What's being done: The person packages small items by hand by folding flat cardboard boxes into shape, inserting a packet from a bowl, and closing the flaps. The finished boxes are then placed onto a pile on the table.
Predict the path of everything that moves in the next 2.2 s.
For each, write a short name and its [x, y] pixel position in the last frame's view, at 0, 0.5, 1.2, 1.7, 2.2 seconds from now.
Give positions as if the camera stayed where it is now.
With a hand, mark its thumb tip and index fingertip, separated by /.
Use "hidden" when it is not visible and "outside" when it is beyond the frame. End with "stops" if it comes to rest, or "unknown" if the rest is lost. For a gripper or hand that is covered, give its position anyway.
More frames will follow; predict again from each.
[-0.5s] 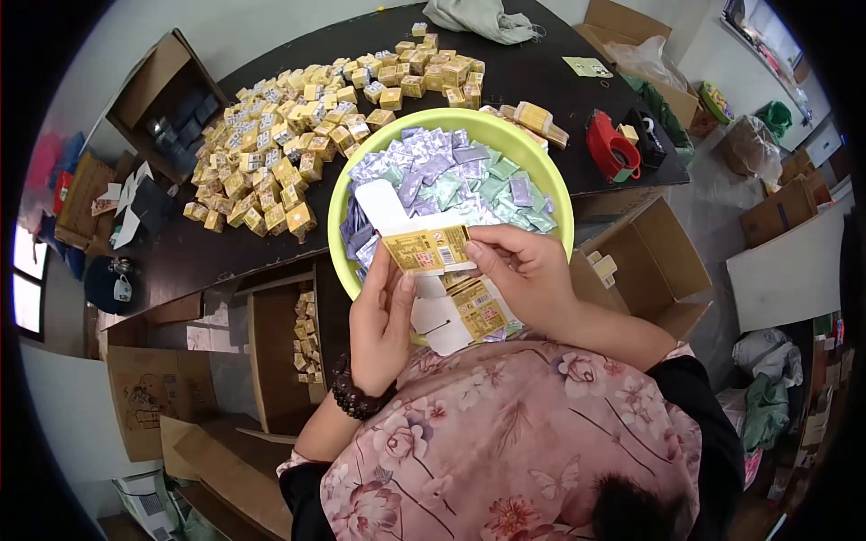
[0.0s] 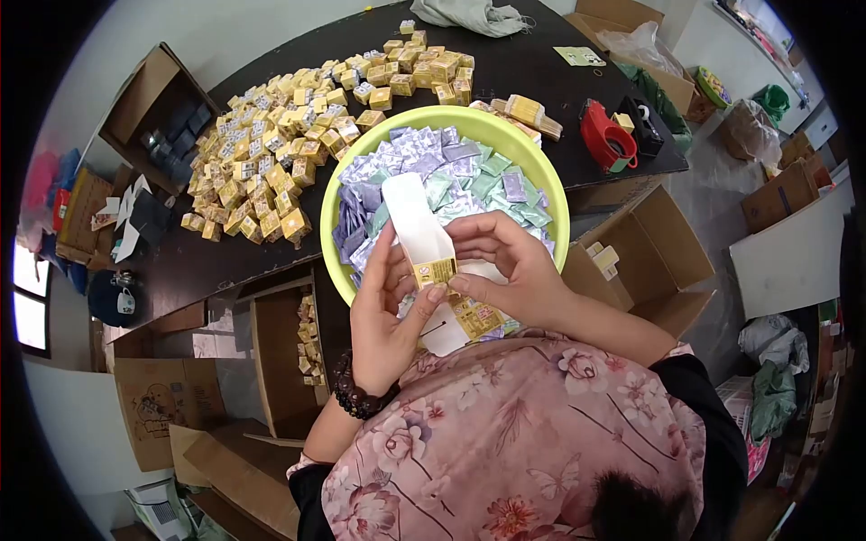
small yellow cardboard box: [430, 260] [434, 283] [431, 285] stops
left hand: [440, 291]/[408, 233] [443, 314]/[426, 265] [441, 303]/[413, 268] [448, 306]/[418, 265] [438, 301]/[417, 264]
right hand: [452, 282]/[448, 238] [456, 297]/[439, 265] [449, 287]/[449, 272] [448, 277]/[443, 270] [452, 294]/[438, 279]

